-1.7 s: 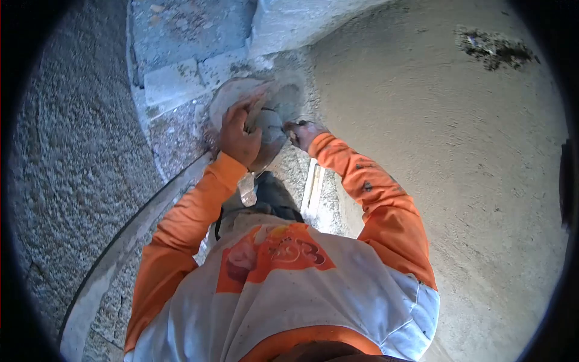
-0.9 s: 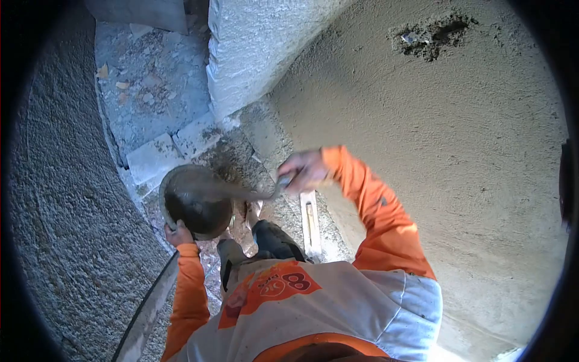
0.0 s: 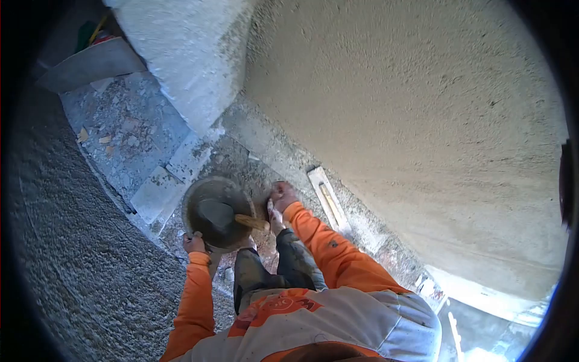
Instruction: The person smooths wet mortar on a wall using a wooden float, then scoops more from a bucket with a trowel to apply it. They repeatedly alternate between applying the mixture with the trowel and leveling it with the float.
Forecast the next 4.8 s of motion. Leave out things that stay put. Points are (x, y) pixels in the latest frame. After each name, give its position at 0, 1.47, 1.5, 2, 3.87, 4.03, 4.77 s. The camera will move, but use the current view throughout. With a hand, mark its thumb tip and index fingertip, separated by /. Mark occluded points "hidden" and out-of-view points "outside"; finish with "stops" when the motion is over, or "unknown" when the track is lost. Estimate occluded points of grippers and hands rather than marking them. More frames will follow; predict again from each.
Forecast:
dark mortar bucket: (218, 214) (198, 195) stops
long wooden float: (329, 201) (320, 77) (322, 70) (313, 34) hidden hidden hidden
left hand: (198, 231)/(195, 233) (165, 112)/(142, 112) (166, 98)/(139, 98) (174, 59)/(144, 63) unknown
right hand: (270, 196)/(273, 190) (307, 94)/(320, 90) (307, 83)/(322, 80) (292, 32)/(314, 30) unknown

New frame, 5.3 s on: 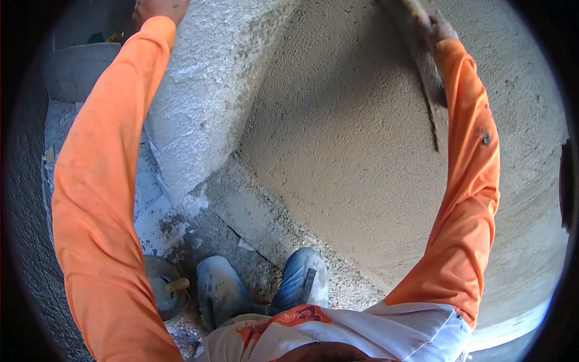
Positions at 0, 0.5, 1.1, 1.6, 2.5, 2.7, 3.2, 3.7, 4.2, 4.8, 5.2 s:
long wooden float: (428, 41) (303, 130) (367, 124) (471, 203) (425, 327) (414, 341) outside outside outside outside outside
left hand: outside outside outside outside outside outside (144, 155)/(152, 140) outside outside outside outside/(382, 357)
right hand: (413, 15)/(425, 16) (294, 138)/(308, 133) (358, 126)/(369, 122) (506, 181)/(500, 175) (435, 322)/(428, 332) (414, 335)/(411, 349) outside unknown

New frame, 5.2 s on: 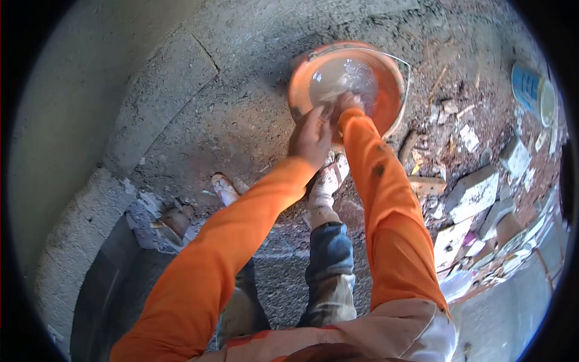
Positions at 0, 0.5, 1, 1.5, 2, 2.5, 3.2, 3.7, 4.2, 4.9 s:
dark mortar bucket: (175, 224) (175, 224) (175, 224) (175, 224) (177, 224) (178, 221) (157, 200) (160, 188) (157, 184) (151, 184)
steel trowel with wooden handle: (159, 224) (159, 224) (159, 224) (159, 224) (159, 224) (161, 236) (114, 137) (171, 74) (140, 123) (119, 118)
left hand: (327, 125)/(319, 106) (324, 74)/(326, 82) (301, 113)/(278, 86) (187, 234)/(182, 243) (174, 249)/(184, 246) (178, 242)/(179, 242) (146, 224)/(148, 226) (146, 213)/(148, 213) (142, 207)/(144, 209) (135, 203)/(139, 207)
right hand: (342, 87)/(354, 84) (340, 88)/(346, 92) (360, 85)/(362, 72) (358, 83)/(370, 64) (141, 223)/(136, 214) (160, 237)/(160, 229) (118, 147)/(113, 140) (186, 115)/(189, 103) (151, 155)/(151, 142) (122, 129)/(122, 121)

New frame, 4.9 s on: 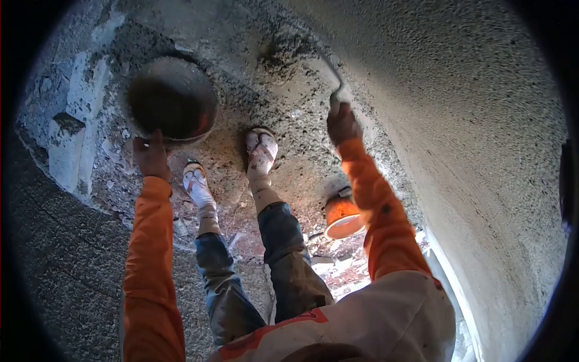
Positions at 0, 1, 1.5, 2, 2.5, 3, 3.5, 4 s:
dark mortar bucket: (172, 101) (172, 102) (163, 96) (167, 97) (145, 76) (141, 74) (142, 74) (147, 75)
steel trowel with wooden handle: (333, 80) (304, 84) (220, 107) (202, 83) (264, 44) outside outside (228, 35)
left hand: (158, 129)/(153, 138) (157, 132)/(154, 138) (140, 120)/(137, 121) (138, 117)/(134, 121) (114, 93)/(109, 101) (108, 86)/(101, 92) (108, 85)/(102, 88) (113, 92)/(106, 93)
right hand: (331, 111)/(337, 104) (293, 106)/(294, 108) (236, 136)/(237, 118) (228, 122)/(236, 115) (212, 71)/(235, 57) (262, 25)/(273, 22) (235, 21)/(244, 21) (221, 76)/(231, 78)

